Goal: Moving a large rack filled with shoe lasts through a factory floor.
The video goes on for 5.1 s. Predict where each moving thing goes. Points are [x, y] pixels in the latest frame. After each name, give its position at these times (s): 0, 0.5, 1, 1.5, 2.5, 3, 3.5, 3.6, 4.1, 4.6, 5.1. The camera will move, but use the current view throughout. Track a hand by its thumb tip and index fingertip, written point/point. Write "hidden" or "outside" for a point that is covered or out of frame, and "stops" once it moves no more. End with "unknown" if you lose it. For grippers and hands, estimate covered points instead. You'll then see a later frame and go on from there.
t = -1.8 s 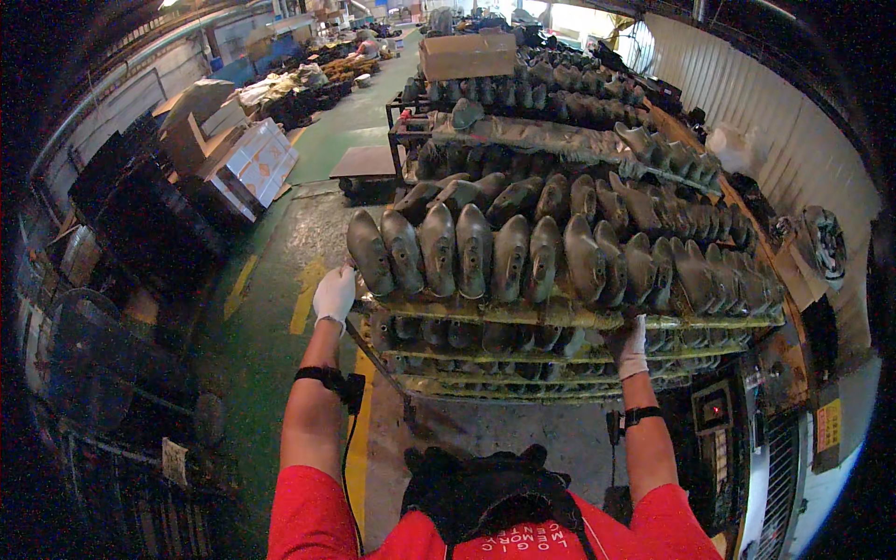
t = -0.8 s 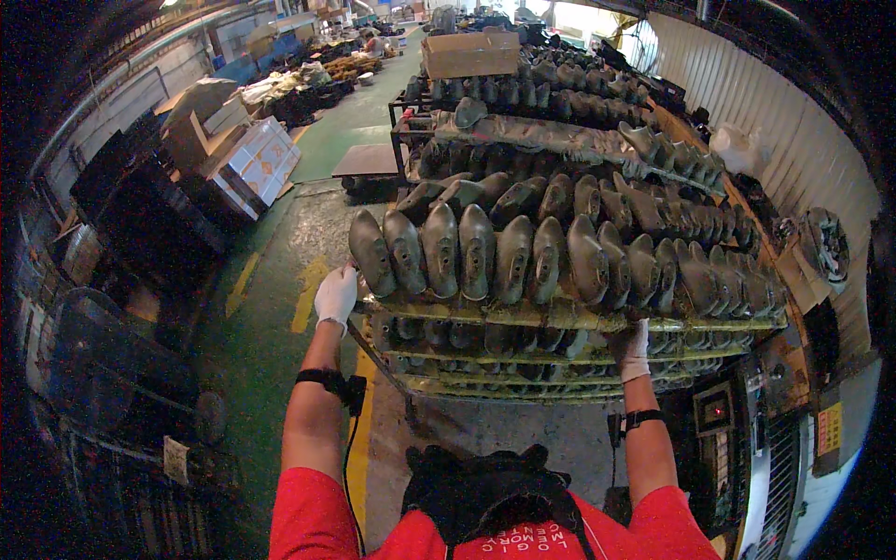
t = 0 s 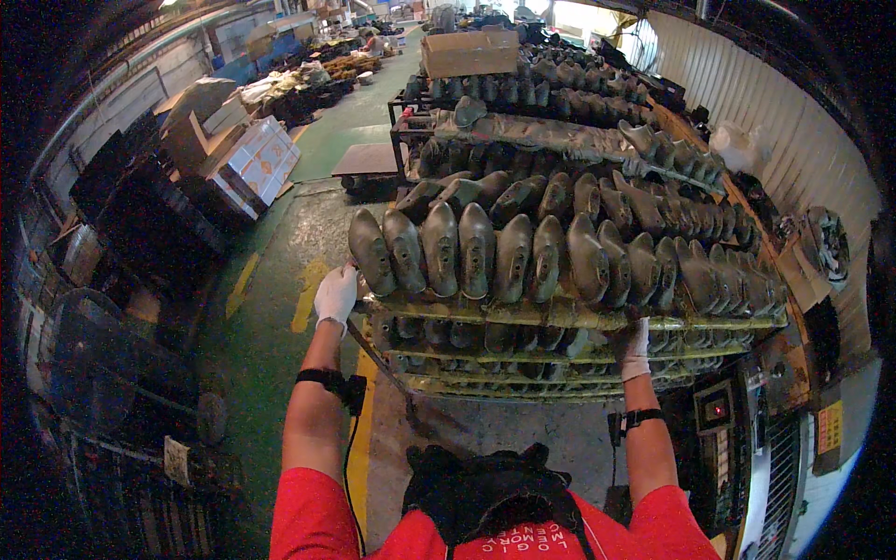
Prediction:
right hand: [639, 311]/[624, 300] [638, 312]/[627, 300] [643, 310]/[624, 299] [640, 312]/[624, 303] [639, 311]/[624, 300] [640, 312]/[622, 301] [640, 312]/[623, 301] [643, 312]/[623, 301] [642, 312]/[624, 301] [642, 317]/[627, 305] [648, 330]/[638, 318]

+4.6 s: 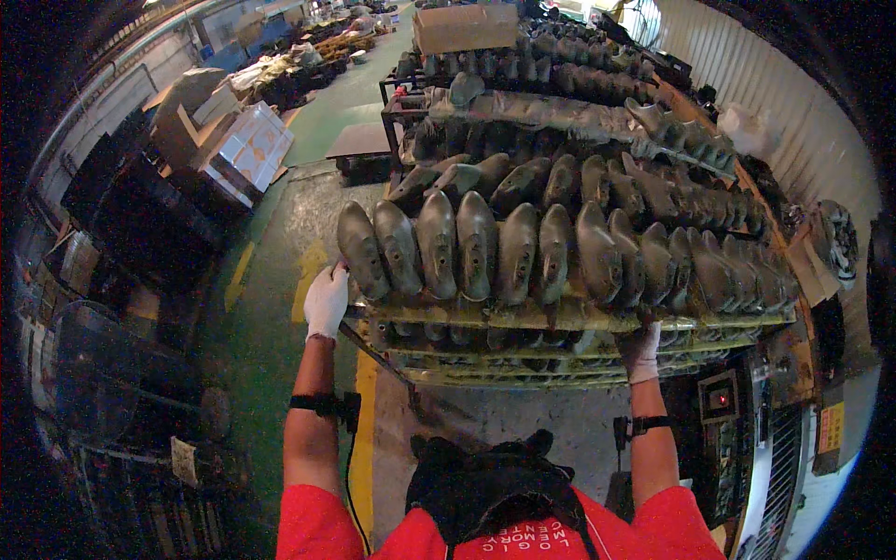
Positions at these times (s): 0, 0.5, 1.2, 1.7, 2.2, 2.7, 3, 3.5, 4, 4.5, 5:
right hand: [652, 313]/[636, 298] [658, 325]/[647, 311] [667, 336]/[649, 314] [662, 324]/[646, 305] [652, 311]/[631, 300] stops

